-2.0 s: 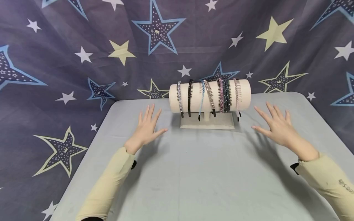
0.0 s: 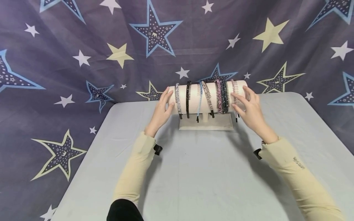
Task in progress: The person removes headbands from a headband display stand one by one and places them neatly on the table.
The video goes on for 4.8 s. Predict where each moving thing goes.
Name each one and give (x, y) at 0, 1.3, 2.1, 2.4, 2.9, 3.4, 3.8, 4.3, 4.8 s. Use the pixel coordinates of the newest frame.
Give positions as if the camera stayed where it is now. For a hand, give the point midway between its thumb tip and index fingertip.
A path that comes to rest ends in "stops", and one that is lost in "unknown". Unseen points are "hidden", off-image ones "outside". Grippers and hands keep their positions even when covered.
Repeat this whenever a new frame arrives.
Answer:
pink beaded headband: (235, 96) (243, 93) (247, 93) (246, 93) (246, 94) (250, 94) (254, 99) (254, 105) (253, 112)
right hand: (229, 100) (241, 95) (244, 93) (242, 94) (244, 92) (254, 90) (261, 96) (264, 104) (264, 111)

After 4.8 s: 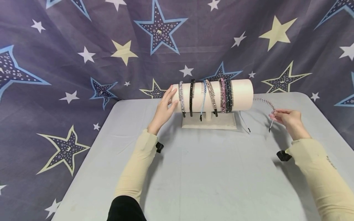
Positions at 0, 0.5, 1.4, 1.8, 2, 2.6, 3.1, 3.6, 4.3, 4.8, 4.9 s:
pink beaded headband: (258, 112) (258, 118) (256, 121) stops
right hand: (269, 111) (269, 118) (267, 120) (270, 119) (269, 118) (266, 108) (255, 102) (240, 101) (228, 102) stops

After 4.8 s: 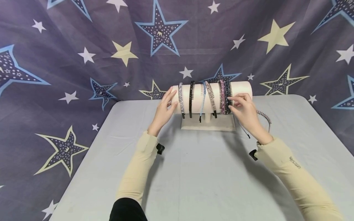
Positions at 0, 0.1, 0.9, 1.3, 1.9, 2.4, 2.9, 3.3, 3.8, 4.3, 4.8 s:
black toothed headband: (230, 96) (230, 96) (232, 96) (236, 96) (240, 96) (241, 96) (247, 95) (250, 96) (252, 97) (254, 98) (261, 101)
right hand: (225, 102) (225, 102) (227, 102) (231, 102) (236, 102) (235, 101) (242, 99) (244, 98) (249, 98) (258, 98) (271, 100)

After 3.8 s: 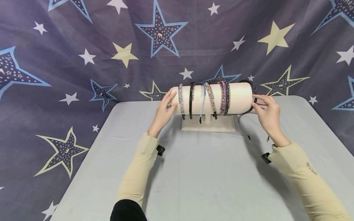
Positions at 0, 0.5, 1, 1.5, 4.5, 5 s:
black toothed headband: (252, 98) (254, 99) (262, 102) (272, 110) hidden hidden
right hand: (249, 99) (258, 99) (271, 101) (283, 104) unknown

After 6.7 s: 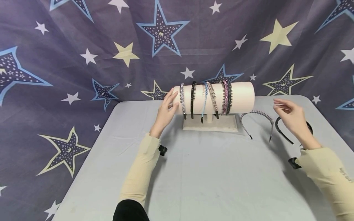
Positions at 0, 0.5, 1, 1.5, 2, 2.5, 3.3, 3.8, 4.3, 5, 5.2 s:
dark beaded toothed headband: (230, 98) (230, 98) (230, 98) (230, 98) (230, 98) (230, 97) (233, 97) (236, 97) (243, 97) (248, 97) (251, 97)
right hand: (270, 103) (256, 103) (240, 103) (230, 102) (226, 102) (224, 101) (228, 101) (232, 101) (239, 100) (243, 99) (245, 99)

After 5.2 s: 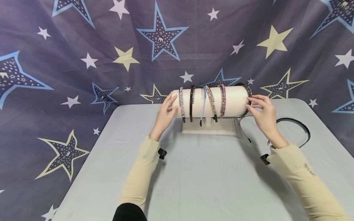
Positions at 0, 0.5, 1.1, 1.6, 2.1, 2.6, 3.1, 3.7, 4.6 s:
dark beaded toothed headband: (248, 100) (249, 101) (250, 100) (252, 101) (256, 105) (261, 112) (264, 119) (275, 129) (300, 154)
right hand: (243, 102) (244, 102) (247, 101) (254, 101) (261, 102) (269, 104) (276, 111) (286, 117) (306, 137)

